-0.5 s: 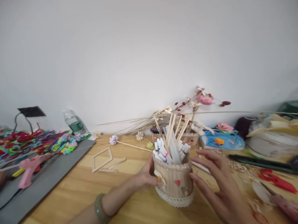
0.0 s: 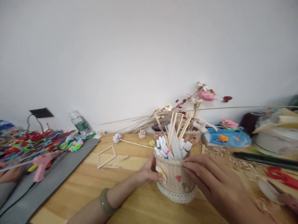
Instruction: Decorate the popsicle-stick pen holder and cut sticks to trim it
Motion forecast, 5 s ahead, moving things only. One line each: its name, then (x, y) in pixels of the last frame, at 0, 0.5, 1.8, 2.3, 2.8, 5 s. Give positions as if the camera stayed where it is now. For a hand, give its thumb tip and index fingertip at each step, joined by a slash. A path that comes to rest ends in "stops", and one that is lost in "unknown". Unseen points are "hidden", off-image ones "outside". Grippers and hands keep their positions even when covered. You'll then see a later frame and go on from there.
small translucent white plastic cap: (270, 191) (270, 191) (270, 191) (270, 191) (270, 191) (269, 174)
right hand: (192, 172)/(184, 167) (192, 168)/(184, 162) (190, 163)/(183, 162) outside outside unknown

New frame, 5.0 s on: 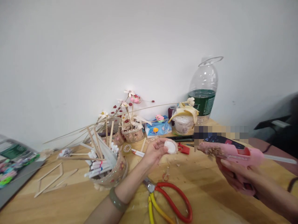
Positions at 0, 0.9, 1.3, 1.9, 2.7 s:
pink hot glue gun: (235, 159) (230, 158) (230, 158) (224, 152) (222, 153)
left hand: (170, 148)/(170, 142) (208, 149)/(214, 143) (207, 148)/(214, 144) (203, 147)/(207, 150) (195, 144)/(198, 140)
right hand: (217, 157)/(232, 179) (209, 162)/(213, 166) (213, 162)/(207, 158) (209, 161)/(213, 161) (204, 163)/(207, 161)

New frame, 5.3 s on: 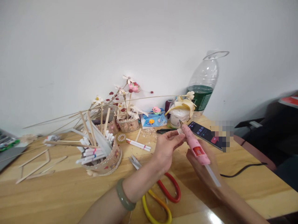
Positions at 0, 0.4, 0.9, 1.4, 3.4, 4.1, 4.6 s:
pink hot glue gun: (195, 145) (191, 145) (190, 146) (209, 156) (207, 149) (201, 156) hidden
small translucent white plastic cap: (180, 132) (175, 130) (172, 130) (164, 129) (180, 133) (179, 131) (172, 126)
left hand: (188, 134)/(183, 133) (182, 130)/(175, 131) (178, 130)/(173, 131) (169, 125)/(165, 129) (187, 134)/(184, 133) (181, 131)/(180, 133) (169, 126)/(171, 128)
right hand: (184, 147)/(183, 143) (185, 146)/(183, 142) (182, 148)/(181, 147) (192, 151)/(190, 158) (190, 150)/(185, 140) (202, 154)/(201, 154) unknown

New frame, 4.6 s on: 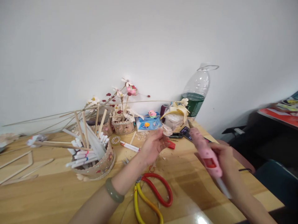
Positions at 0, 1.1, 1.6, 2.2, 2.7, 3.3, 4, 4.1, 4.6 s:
pink hot glue gun: hidden (212, 152) (212, 155) (210, 155) (208, 156) (202, 154) (203, 154) (203, 153) (206, 154)
small translucent white plastic cap: (167, 130) (194, 145) (193, 147) (194, 148) (191, 145) (187, 145) stops
left hand: (164, 129)/(166, 131) (202, 155)/(192, 137) (203, 160)/(192, 141) (206, 159)/(193, 141) (201, 154)/(192, 137) (199, 155)/(192, 138) (201, 155)/(190, 136) stops

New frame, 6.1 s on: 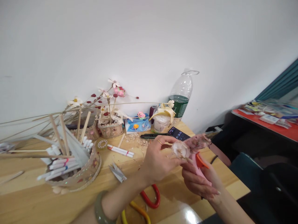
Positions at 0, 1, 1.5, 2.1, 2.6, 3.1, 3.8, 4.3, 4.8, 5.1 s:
pink hot glue gun: (197, 154) (195, 156) (194, 155) (193, 155) (193, 154) (192, 152) (193, 152) (193, 157) (190, 156) (189, 155)
small translucent white plastic cap: (180, 150) (178, 151) (176, 149) (174, 148) (174, 147) (169, 140) (174, 145) (174, 146) (172, 144) (171, 143)
left hand: (187, 159)/(179, 143) (191, 162)/(179, 144) (189, 160)/(176, 144) (188, 159)/(174, 142) (187, 159)/(174, 141) (178, 147)/(166, 134) (183, 153)/(172, 140) (185, 156)/(172, 140) (182, 154)/(170, 139) (180, 153)/(168, 139)
right hand: (194, 150)/(195, 170) (194, 150)/(190, 167) (193, 149)/(187, 165) (191, 147)/(186, 164) (191, 145)/(188, 160) (191, 142)/(190, 158) (193, 146)/(193, 166) (191, 151)/(189, 168) (188, 149)/(186, 166) (187, 147)/(185, 164)

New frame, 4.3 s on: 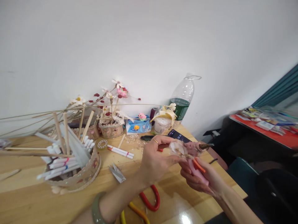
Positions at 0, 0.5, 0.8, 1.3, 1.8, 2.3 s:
pink hot glue gun: (195, 160) (191, 159) (191, 158) (190, 154) (193, 148) (193, 147)
small translucent white plastic cap: (177, 149) (175, 147) (174, 146) (173, 145) (171, 142) (171, 143)
left hand: (188, 159)/(175, 143) (185, 157)/(172, 142) (183, 156)/(170, 141) (184, 154)/(170, 140) (180, 151)/(166, 137) (180, 149)/(167, 139)
right hand: (193, 154)/(191, 171) (189, 152)/(187, 169) (188, 150)/(186, 167) (190, 145)/(188, 163) (193, 142)/(190, 158) (193, 142)/(186, 155)

